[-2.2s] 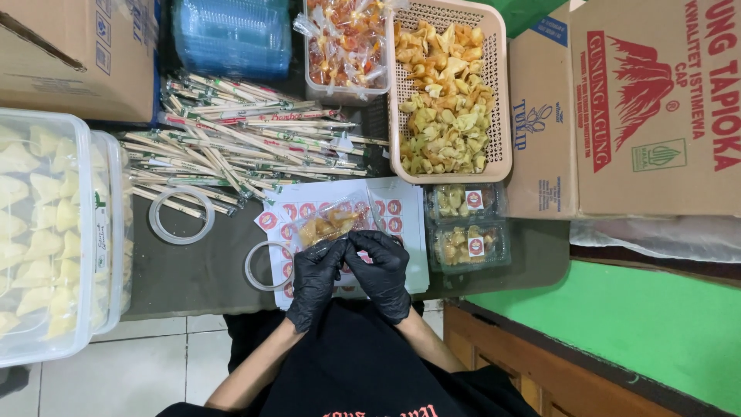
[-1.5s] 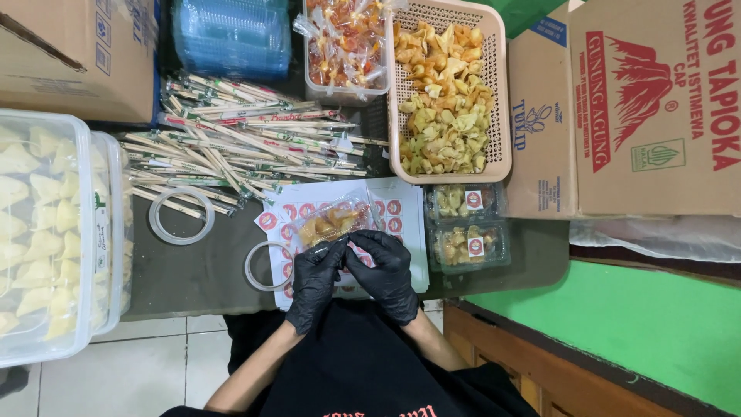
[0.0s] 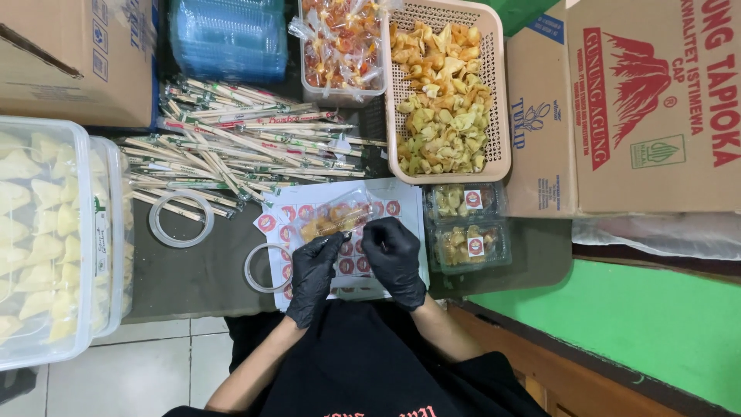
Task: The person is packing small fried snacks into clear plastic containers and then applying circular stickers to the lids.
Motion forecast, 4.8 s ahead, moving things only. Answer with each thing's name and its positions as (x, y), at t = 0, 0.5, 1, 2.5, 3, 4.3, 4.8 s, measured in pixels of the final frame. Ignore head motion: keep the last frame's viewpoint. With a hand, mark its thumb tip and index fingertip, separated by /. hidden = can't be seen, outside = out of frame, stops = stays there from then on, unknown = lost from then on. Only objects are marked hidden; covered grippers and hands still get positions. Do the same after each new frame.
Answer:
clear plastic container of fried snacks: (336, 219) (338, 218) (353, 221) stops
roll of clear tape: (269, 268) (269, 268) (266, 268) (341, 277) (349, 267) (364, 252) (364, 250)
black-handled scissors: hidden (382, 241) (377, 234) (397, 245) stops
left hand: (344, 229)/(345, 240) (341, 238)/(341, 235) (256, 256)/(242, 249) (347, 263)/(342, 269) (333, 242)/(334, 254) (343, 226)/(346, 237) (347, 225)/(348, 233)
right hand: (368, 227)/(369, 233) (410, 244)/(399, 243) (379, 243)/(379, 224) (343, 274)/(340, 274) (347, 268)/(337, 258) (364, 247)/(354, 264) (365, 239)/(362, 266)

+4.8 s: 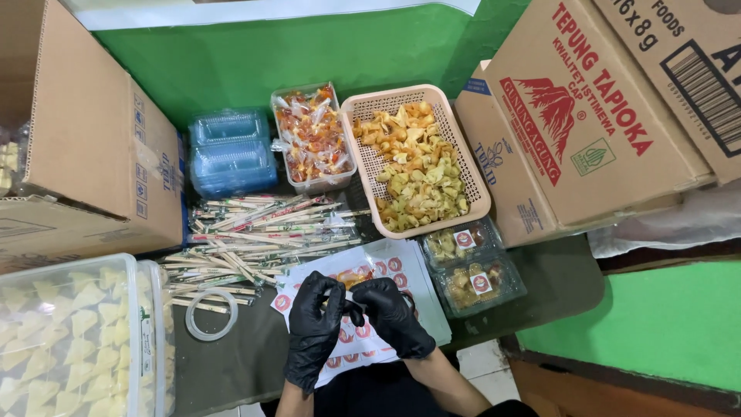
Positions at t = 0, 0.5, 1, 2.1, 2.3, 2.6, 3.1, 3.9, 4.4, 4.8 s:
roll of clear tape: (344, 301) (344, 299) (343, 303) (335, 315) (338, 316) (340, 318) (341, 321) (356, 313) (352, 321) (353, 325)
left hand: (337, 287)/(341, 294) (333, 284)/(337, 293) (333, 284)/(336, 292) (320, 287)/(328, 286) (327, 286)/(334, 295) (328, 287)/(338, 296) (335, 290)/(342, 284) (374, 315)/(369, 299) (369, 320)/(363, 284) (367, 318)/(368, 294)
right hand: (355, 295)/(357, 320) (357, 297)/(353, 312) (361, 299)/(352, 315) (353, 323)/(349, 296) (354, 314)/(349, 295) (365, 301)/(350, 288) (355, 306)/(354, 302) (371, 274)/(369, 276) stops

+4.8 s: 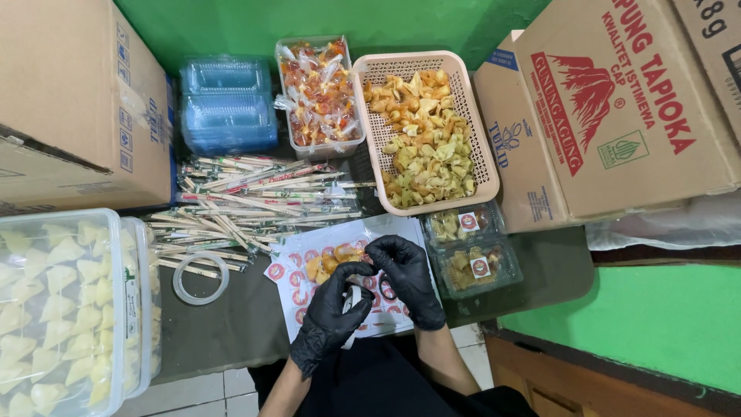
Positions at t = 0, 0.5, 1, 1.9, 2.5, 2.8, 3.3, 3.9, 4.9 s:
roll of clear tape: (352, 301) (355, 305) (355, 305) (339, 291) (336, 288) (335, 292) (340, 295) (332, 292) (264, 310)
black-handled scissors: (388, 283) (388, 283) (388, 283) (392, 262) (409, 297) (409, 306) (390, 299) (408, 305) (392, 263)
left hand: (368, 296)/(370, 271) (368, 295)/(376, 271) (369, 296)/(377, 265) (359, 289)/(359, 254) (354, 286)/(352, 251) (355, 292)/(350, 251) (358, 296)/(360, 258) (349, 291)/(349, 254) (308, 299)/(278, 261)
right hand: (371, 251)/(369, 251) (373, 252)/(369, 253) (382, 243)/(372, 242) (385, 284)/(389, 275) (404, 310)/(400, 285) (406, 315)/(394, 294) (411, 316)/(393, 301) (410, 311)/(395, 297) (385, 272)/(386, 260)

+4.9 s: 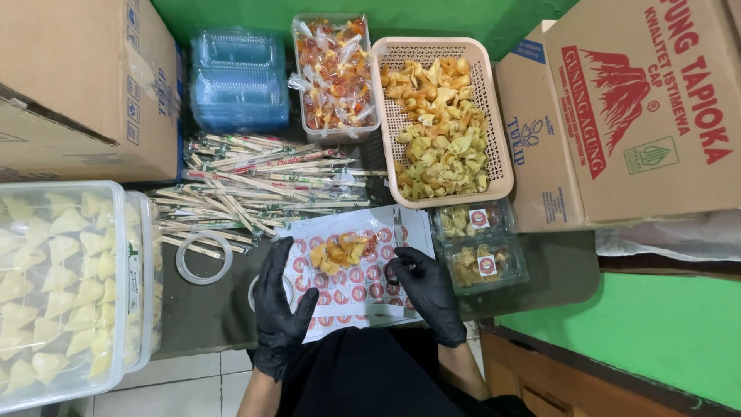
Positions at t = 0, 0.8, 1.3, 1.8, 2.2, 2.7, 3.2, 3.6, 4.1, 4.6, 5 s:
left hand: (314, 285)/(286, 246) (358, 313)/(352, 255) (332, 271)/(327, 244) (290, 214)/(277, 191) (299, 233)/(294, 216) (345, 276)/(348, 261) (354, 278)/(358, 273) (351, 276)/(355, 270) (355, 274)/(350, 283) (351, 276)/(351, 277) (345, 277)/(358, 271)
right hand: (392, 263)/(393, 251) (354, 277)/(347, 273) (371, 269)/(369, 274) (379, 267)/(377, 270) (393, 263)/(389, 266) (379, 280)/(376, 275) (371, 286)/(366, 285) (366, 291)/(362, 291) (366, 293)/(363, 292) (366, 289)/(362, 290) (372, 277)/(371, 281)

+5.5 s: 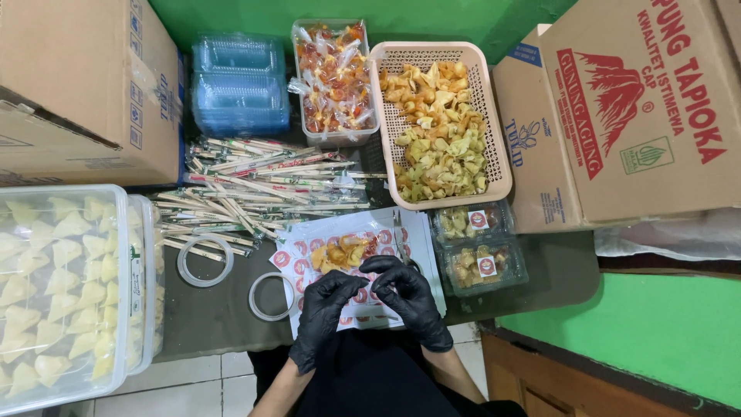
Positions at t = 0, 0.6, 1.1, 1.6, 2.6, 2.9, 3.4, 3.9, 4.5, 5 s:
left hand: (355, 284)/(362, 280) (356, 281)/(359, 278) (356, 282)/(362, 281) (358, 283)/(362, 283) (356, 281)/(361, 273) (356, 277)/(359, 280) (360, 281)/(363, 285) (353, 277)/(362, 268) (365, 294)/(367, 299) (354, 291)/(362, 289)
right hand: (376, 288)/(374, 288) (387, 275)/(389, 278) (372, 281)/(375, 277) (366, 288)/(367, 276) (368, 286)/(366, 278) (368, 284)/(367, 275) (369, 277)/(367, 273) (374, 283)/(366, 275) (366, 295)/(367, 286) (397, 297)/(396, 298)

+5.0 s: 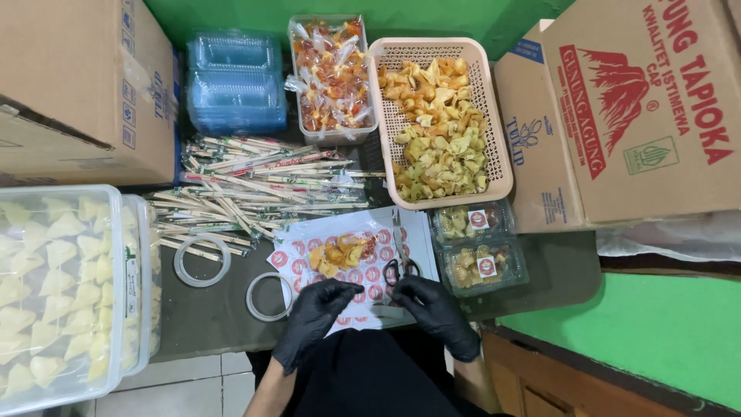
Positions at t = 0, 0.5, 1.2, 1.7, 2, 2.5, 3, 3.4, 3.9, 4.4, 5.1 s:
black-handled scissors: (401, 254) (401, 254) (401, 254) (398, 253) (399, 251) (397, 249) (408, 250) (407, 248) (411, 247) (415, 246) (432, 252)
sheet of round red stickers: (350, 277) (350, 277) (349, 278) (350, 278) (350, 278) (350, 278) (350, 278) (350, 278) (350, 278) (350, 278) (369, 275)
left hand: (353, 290)/(361, 287) (301, 258)/(293, 246) (298, 258)/(292, 237) (291, 264)/(273, 246) (284, 261)/(275, 248) (291, 261)/(290, 249) (301, 263)/(296, 243) (315, 257)/(310, 262) (306, 258)/(301, 265) (303, 259)/(299, 265) (296, 258)/(294, 259)
right hand: (396, 296)/(395, 296) (441, 328)/(428, 326) (384, 313)/(389, 294) (401, 272)/(407, 270) (395, 267)/(407, 259) (392, 270)/(403, 257) (405, 261)/(417, 253) (406, 263)/(422, 246) (406, 265)/(424, 247) (409, 258)/(424, 244) (440, 274)/(454, 257)

